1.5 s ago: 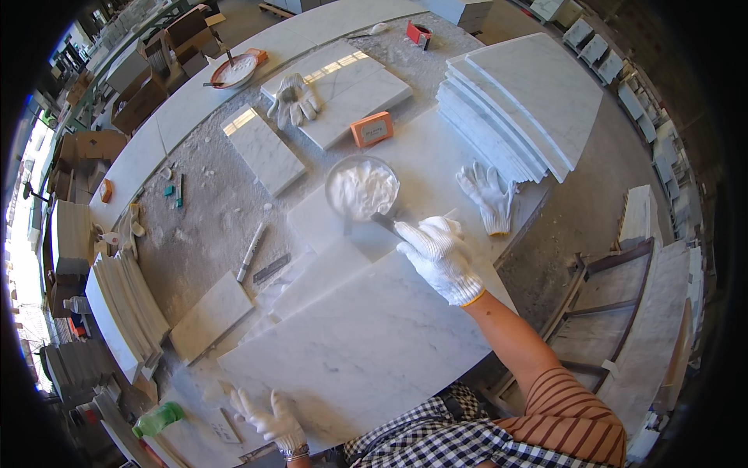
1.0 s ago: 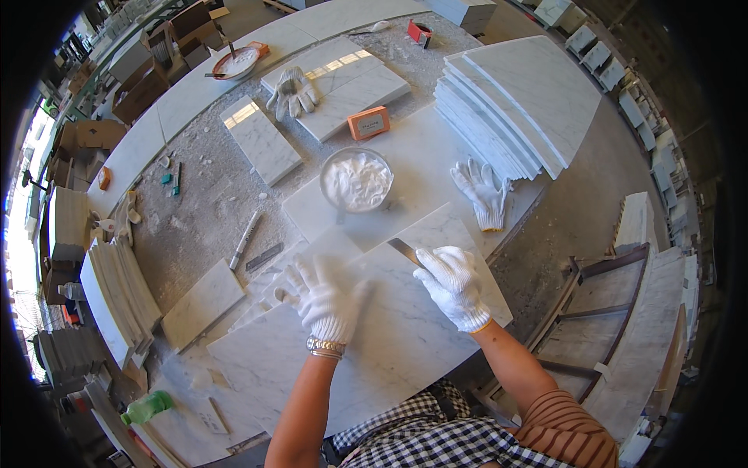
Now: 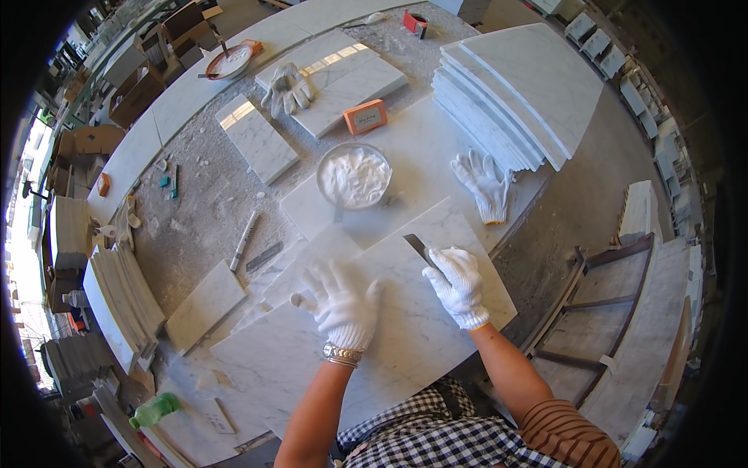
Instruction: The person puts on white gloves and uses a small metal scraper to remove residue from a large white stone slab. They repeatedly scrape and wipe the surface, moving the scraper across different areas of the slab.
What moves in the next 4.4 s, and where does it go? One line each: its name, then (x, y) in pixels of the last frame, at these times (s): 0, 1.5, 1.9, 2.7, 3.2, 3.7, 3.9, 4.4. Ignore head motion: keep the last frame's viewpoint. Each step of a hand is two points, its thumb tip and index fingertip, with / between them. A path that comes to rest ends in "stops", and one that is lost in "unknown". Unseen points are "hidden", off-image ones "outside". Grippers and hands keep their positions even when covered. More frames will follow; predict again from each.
small metal scraper: (417, 247) (436, 282) (416, 282) (387, 197) (388, 195) (386, 194) (394, 217) (413, 244)
small translucent white glue bottle: (207, 380) (407, 328) (301, 288) hidden hidden (205, 380) stops
left hand: (373, 284)/(330, 259) (409, 319)/(407, 317) (322, 283)/(313, 274) (316, 287)/(287, 270) (318, 287)/(290, 271) (318, 288)/(290, 271) (317, 287)/(290, 269) (337, 290)/(307, 267)
right hand: (426, 273)/(433, 252) (441, 308)/(442, 281) (422, 303)/(425, 280) (396, 212)/(394, 199) (402, 211)/(400, 200) (401, 209)/(397, 198) (409, 231)/(404, 218) (429, 260)/(424, 243)

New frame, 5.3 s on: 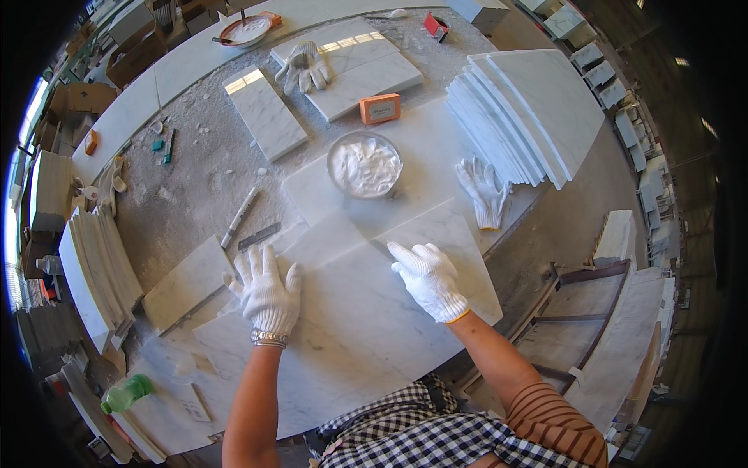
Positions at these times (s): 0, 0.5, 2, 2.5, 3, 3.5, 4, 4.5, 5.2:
small metal scraper: (382, 248) (380, 246) (425, 248) (406, 252) (386, 254) (407, 211) (388, 190) (388, 192) (400, 250)
small translucent white glue bottle: (183, 364) (183, 364) (183, 364) (183, 364) (183, 364) (183, 364) (183, 364) (180, 369) (261, 336)
left hand: (295, 267)/(263, 248) (298, 270)/(266, 248) (398, 293)/(383, 255) (393, 284)/(377, 248) (345, 337)/(331, 309) (238, 371)/(209, 366) (192, 360)/(171, 365) (182, 363)/(178, 360) (270, 339)/(254, 329)
right hand: (396, 266)/(396, 248) (391, 266)/(387, 243) (424, 270)/(430, 241) (411, 275)/(414, 245) (392, 279)/(392, 250) (414, 226)/(415, 221) (399, 200)/(397, 192) (403, 206)/(399, 195) (401, 269)/(401, 249)

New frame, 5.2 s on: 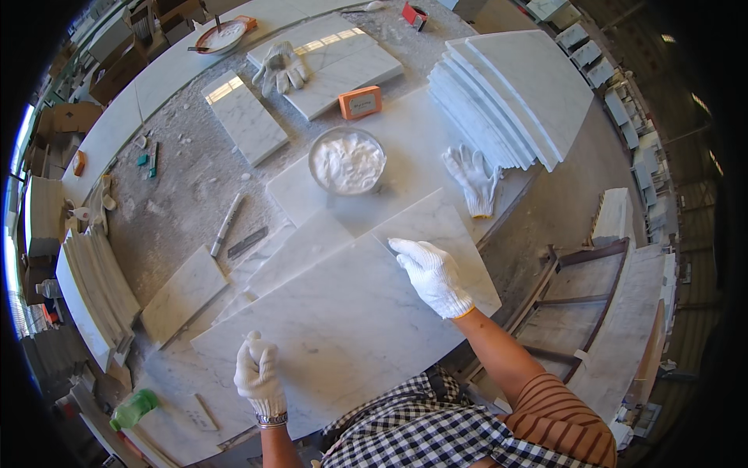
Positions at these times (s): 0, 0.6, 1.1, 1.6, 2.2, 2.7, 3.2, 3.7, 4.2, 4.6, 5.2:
small metal scraper: (390, 246) (362, 252) (361, 250) (361, 247) (385, 243) (384, 245) (385, 246) (384, 245) (391, 241) (390, 217) (378, 178)
small translucent white glue bottle: (254, 344) (313, 318) (333, 307) (340, 292) (350, 267) (351, 262) (351, 262) (350, 263) (175, 356) (184, 363) (182, 371)
left hand: (267, 345)/(251, 336) (321, 326)/(300, 310) (334, 312)/(319, 305) (342, 297)/(325, 296) (349, 278)/(330, 288) (346, 272)/(329, 286) (346, 270)/(329, 288) (345, 271)/(328, 286) (181, 351)/(179, 352) (187, 360)/(178, 361) (302, 329)/(258, 315)
right hand: (392, 264)/(391, 244) (374, 286)/(375, 263) (376, 284)/(372, 263) (379, 281)/(371, 261) (391, 275)/(393, 250) (390, 277)/(393, 252) (390, 277)/(394, 253) (391, 276)/(393, 253) (396, 273)/(398, 251) (398, 247)/(401, 225) (390, 203)/(389, 186)

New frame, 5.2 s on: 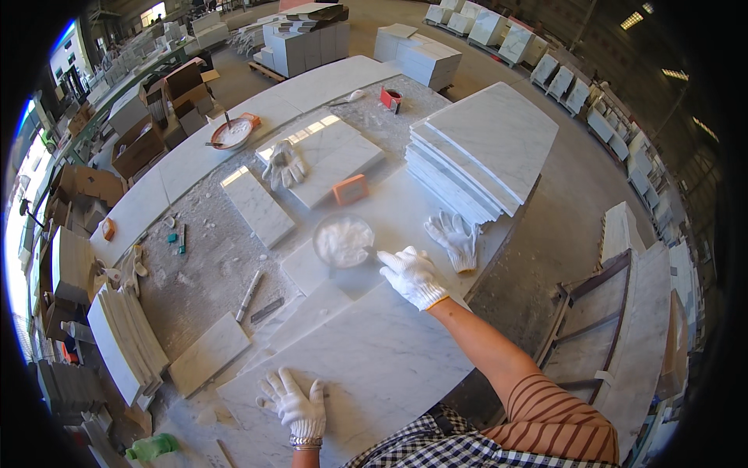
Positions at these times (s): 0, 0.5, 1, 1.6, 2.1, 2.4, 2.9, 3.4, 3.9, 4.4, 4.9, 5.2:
small metal scraper: (372, 252) (368, 250) (369, 295) (378, 301) (368, 295) (372, 293) (386, 294) (390, 292) (373, 260) (373, 277) (393, 294) (412, 295)
left hand: (317, 384)/(277, 372) (331, 369)/(284, 356) (337, 348)/(292, 331) (340, 341)/(294, 321) (351, 304)/(311, 279) (353, 312)/(310, 283) (392, 343)/(354, 313) (344, 319)/(304, 296) (338, 334)/(307, 315) (338, 334)/(308, 314) (400, 357)/(386, 322) (352, 313)/(314, 295)
right hand: (384, 271)/(382, 257) (380, 270)/(377, 256) (386, 316)/(379, 297) (392, 324)/(388, 305) (374, 317)/(378, 295) (377, 317)/(382, 296) (394, 317)/(397, 297) (396, 314)/(400, 294) (382, 272)/(381, 260) (392, 295)/(385, 279) (408, 312)/(406, 294) (424, 319)/(424, 298)

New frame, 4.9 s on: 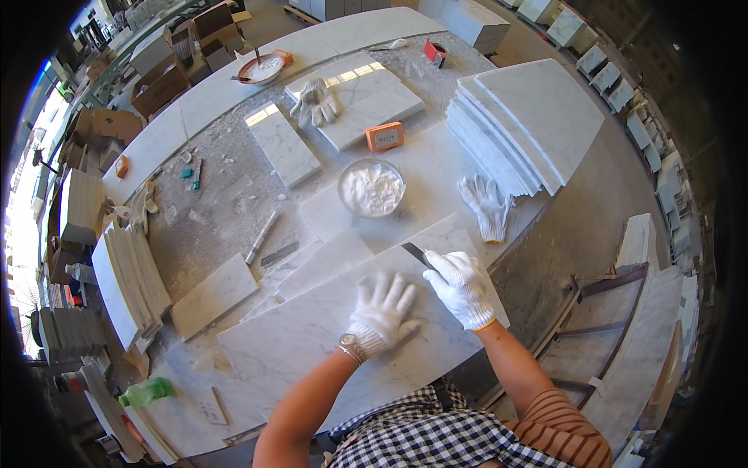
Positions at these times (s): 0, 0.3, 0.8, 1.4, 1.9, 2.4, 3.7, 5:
small metal scraper: (416, 253) (437, 258) (374, 314) (392, 265) (382, 261) (386, 258) (388, 260) (384, 205)
left hand: (412, 321)/(403, 281) (369, 267)/(332, 243) (384, 312)/(386, 322) (319, 294)/(295, 275) stops
right hand: (428, 275)/(430, 255) (444, 286)/(449, 263) (397, 337)/(393, 306) (407, 280)/(410, 270) (399, 280)/(394, 260) (398, 278)/(394, 257) (395, 277)/(392, 260) (361, 334)/(359, 292)

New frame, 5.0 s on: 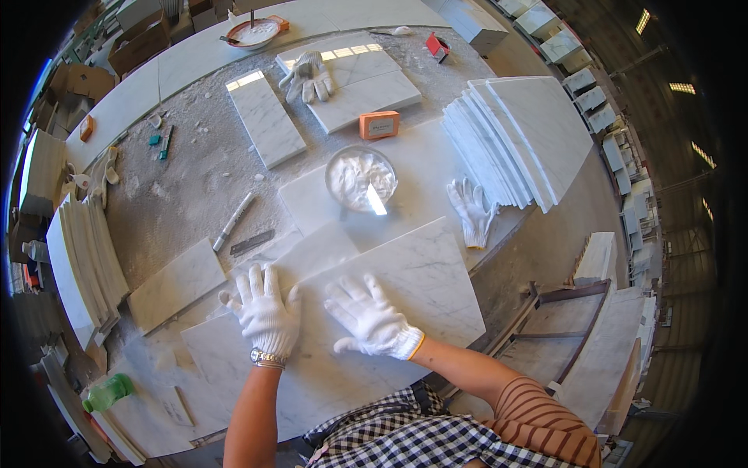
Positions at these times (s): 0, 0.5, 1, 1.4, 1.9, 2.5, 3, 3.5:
large white marble slab: (341, 333) (341, 333) (341, 333) (341, 333) (341, 333) (341, 333) (327, 309) (303, 335)
left hand: (294, 292)/(267, 269) (293, 291)/(268, 268) (292, 290)/(266, 267) (294, 289)/(268, 265) (289, 288)/(265, 267) (266, 275)/(246, 255) (282, 370)/(253, 346) (247, 404)/(219, 391)
right hand: (337, 334)/(337, 289) (400, 214)/(400, 204) (373, 268)/(363, 259) (378, 260)/(369, 251) (393, 255)/(421, 224) (406, 282)/(441, 252) (432, 316)/(464, 290) (447, 299)/(478, 275)

